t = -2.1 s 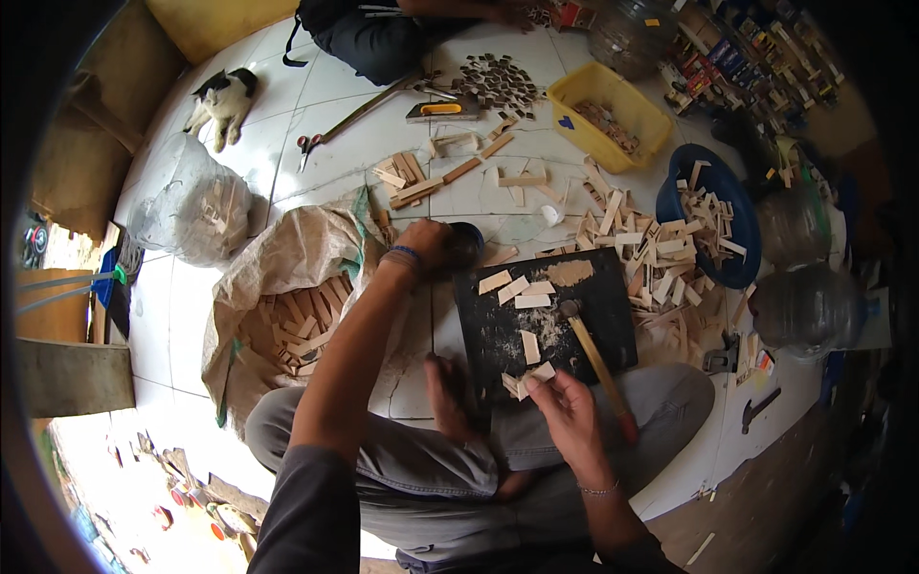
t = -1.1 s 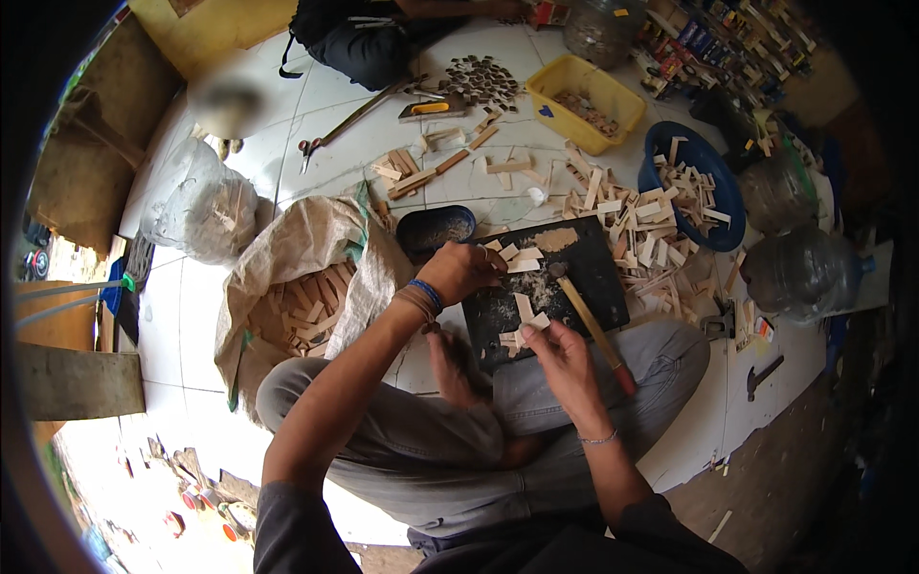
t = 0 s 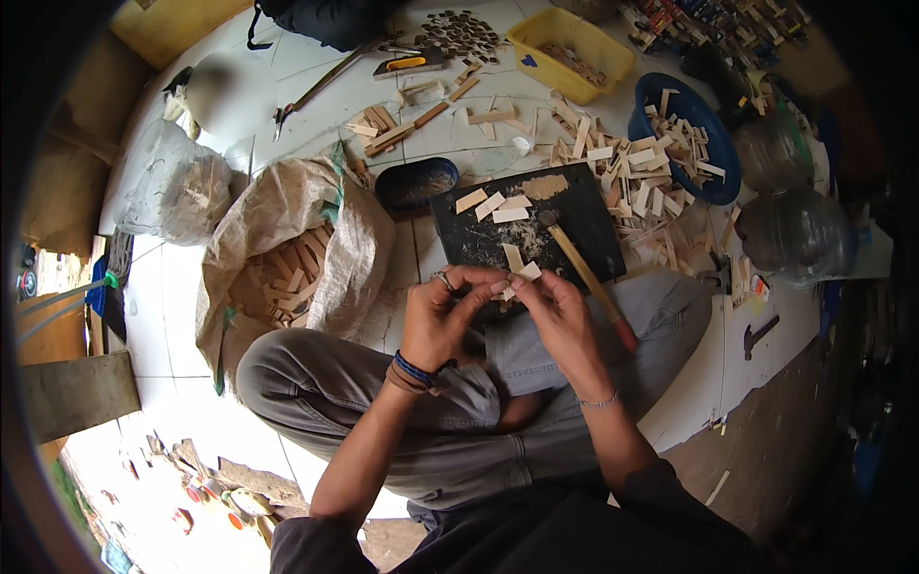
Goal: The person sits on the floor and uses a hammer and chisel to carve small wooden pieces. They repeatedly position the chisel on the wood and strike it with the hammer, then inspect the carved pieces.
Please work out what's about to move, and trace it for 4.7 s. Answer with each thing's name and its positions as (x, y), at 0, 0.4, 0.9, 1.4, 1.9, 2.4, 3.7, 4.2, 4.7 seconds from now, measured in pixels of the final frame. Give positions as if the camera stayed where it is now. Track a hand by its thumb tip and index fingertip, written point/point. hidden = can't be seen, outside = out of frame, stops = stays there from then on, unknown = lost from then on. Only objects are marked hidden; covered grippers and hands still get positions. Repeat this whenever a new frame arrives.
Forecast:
wooden-handled hammer: (587, 277) (587, 277) (587, 277) (587, 277) (587, 277) (584, 270) (575, 318) (582, 249) (548, 229)
short pale wooden slat: (527, 273) (529, 271) (528, 271) (526, 271) (523, 268) (524, 275) (521, 293) (525, 275) (522, 288)
left hand: (494, 291)/(498, 277) (495, 291)/(502, 277) (492, 295)/(509, 278) (491, 300)/(509, 283) (489, 306)/(496, 268) (496, 295)/(480, 268) (504, 296)/(482, 275) (497, 297)/(477, 279) (511, 317)/(486, 270)
right hand: (516, 279)/(510, 282) (515, 279)/(509, 278) (516, 279)/(511, 279) (515, 284)/(506, 275) (511, 280)/(503, 278) (583, 294)/(598, 270) (602, 361)/(590, 318) (575, 299)/(581, 277) (530, 267)/(540, 288)

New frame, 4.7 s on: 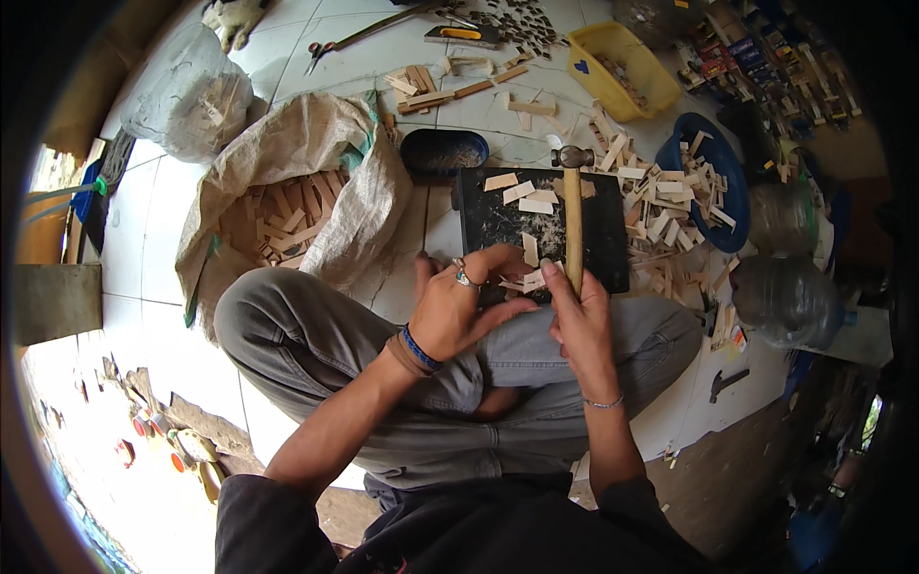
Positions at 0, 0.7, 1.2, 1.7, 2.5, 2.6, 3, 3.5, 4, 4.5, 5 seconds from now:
left hand: (518, 306)/(509, 254) (539, 303)/(531, 272) (538, 302)/(533, 274) (538, 302)/(532, 274) (536, 302)/(531, 271) (538, 302)/(532, 271) (538, 302)/(531, 272) (534, 305)/(528, 262) (518, 279)/(515, 260) (517, 281)/(511, 272) (511, 283)/(507, 278)
right hand: (548, 262)/(550, 284) (560, 258)/(564, 287) (562, 260)/(560, 287) (563, 261)/(560, 286) (562, 261)/(560, 286) (563, 261)/(560, 286) (562, 259)/(560, 286) (553, 260)/(552, 274) (540, 259)/(542, 270) (539, 265)/(536, 274) (534, 272)/(529, 276)

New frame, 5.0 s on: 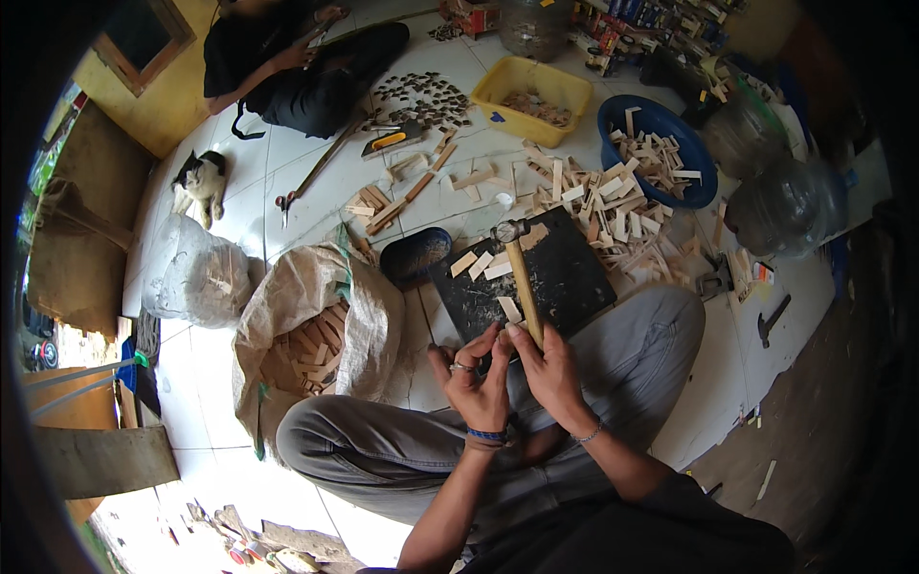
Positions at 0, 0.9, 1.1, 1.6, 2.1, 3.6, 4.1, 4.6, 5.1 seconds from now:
wooden-handled hammer: (526, 291) (585, 343) (580, 349) (595, 319) (534, 280) (587, 335) (586, 344) (623, 336) (571, 356)
small wooden slat assembly: hidden (520, 338) (516, 336) (514, 340) (511, 343) (510, 327) stops
left hand: (503, 344)/(498, 341) (522, 344)/(515, 341) (520, 343)/(515, 341) (518, 343)/(514, 340) (529, 352)/(504, 329) (512, 339)/(483, 314) stops
right hand: (514, 328)/(517, 331) (610, 379)/(590, 345) (619, 385)/(594, 349) (603, 361)/(600, 326) (535, 311)/(541, 329) (610, 379)/(596, 336) (610, 381)/(599, 342) (623, 374)/(629, 331) (595, 385)/(585, 346)

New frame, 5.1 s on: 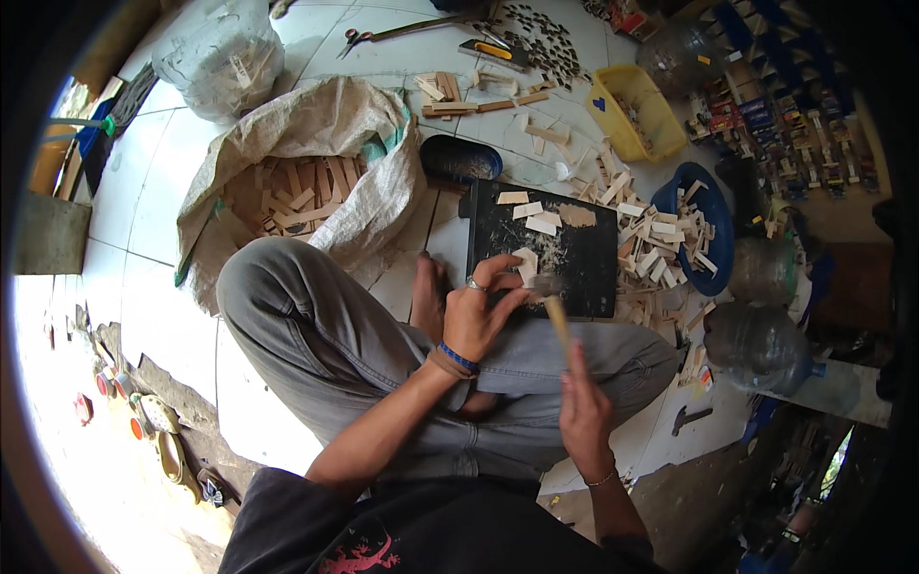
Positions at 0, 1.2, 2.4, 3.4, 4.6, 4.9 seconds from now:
wooden-handled hammer: (566, 342) (590, 302) stops
small wooden slat assembly: (526, 277) (492, 248) (485, 244) (520, 288) stops
short pale wooden slat: (531, 260) (531, 260) (526, 266) (535, 292) (539, 291) (529, 289)
left hand: (525, 292)/(512, 258) (468, 206)/(470, 203) (488, 245)/(481, 206) (523, 300)/(527, 261) (515, 283)/(518, 237) (486, 254)/(497, 237)
right hand: (571, 379)/(585, 340) (512, 289)/(522, 269) (523, 275)/(539, 257) (543, 297)/(536, 288) stops

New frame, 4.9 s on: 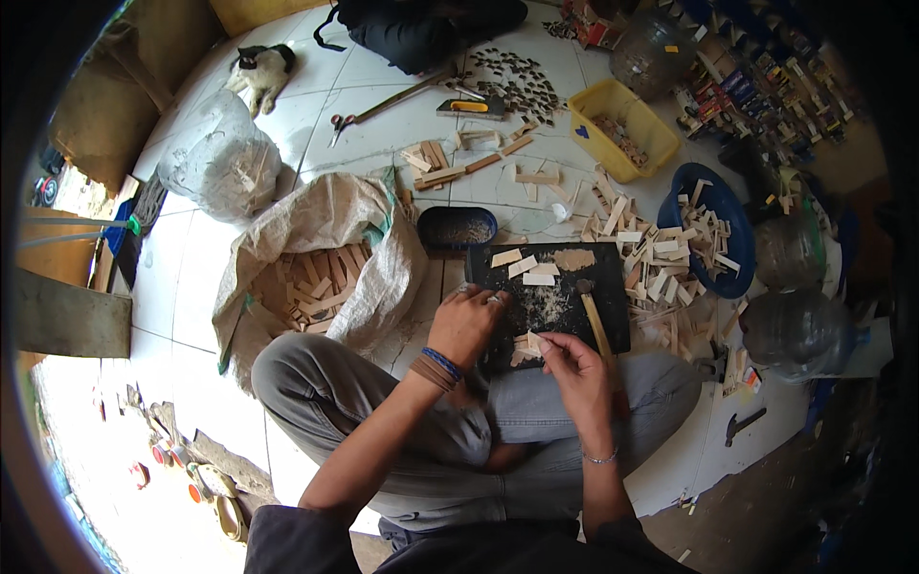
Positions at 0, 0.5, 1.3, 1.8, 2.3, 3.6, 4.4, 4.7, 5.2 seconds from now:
short pale wooden slat: (534, 343) (524, 344) (521, 341) (524, 343) (522, 344) (543, 338) (551, 334) stops
left hand: (492, 315)/(500, 297) (502, 316)/(519, 297) (494, 315)/(499, 303) (495, 368)/(497, 342) (522, 385)/(518, 350) (527, 379)/(526, 334) stops
right hand: (543, 345)/(540, 338) (532, 343)/(528, 335) (529, 341)/(527, 335) (532, 345)/(529, 339) (532, 347)/(529, 339) (551, 338)/(541, 331) (559, 333)/(549, 327) stops

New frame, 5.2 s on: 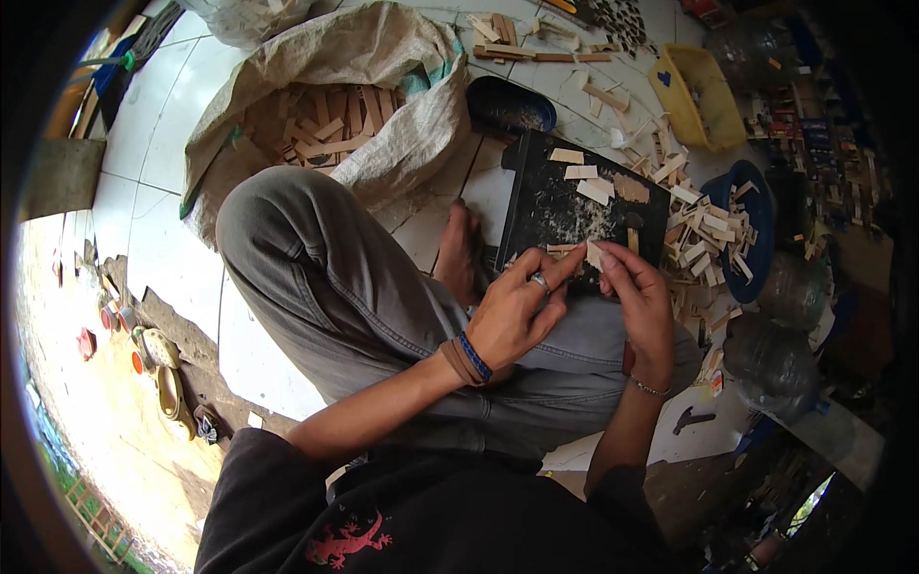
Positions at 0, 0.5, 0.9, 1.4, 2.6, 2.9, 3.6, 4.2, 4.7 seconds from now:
small wooden slat assembly: (566, 251) (575, 267) (567, 267) (572, 261) (569, 256) (579, 259) (568, 267) stops
left hand: (559, 300)/(583, 244) (574, 256)/(574, 243) (574, 249)/(579, 243) (555, 281)/(575, 238) (564, 309)/(591, 253) (564, 278)/(569, 240) (574, 248)/(580, 240) stops

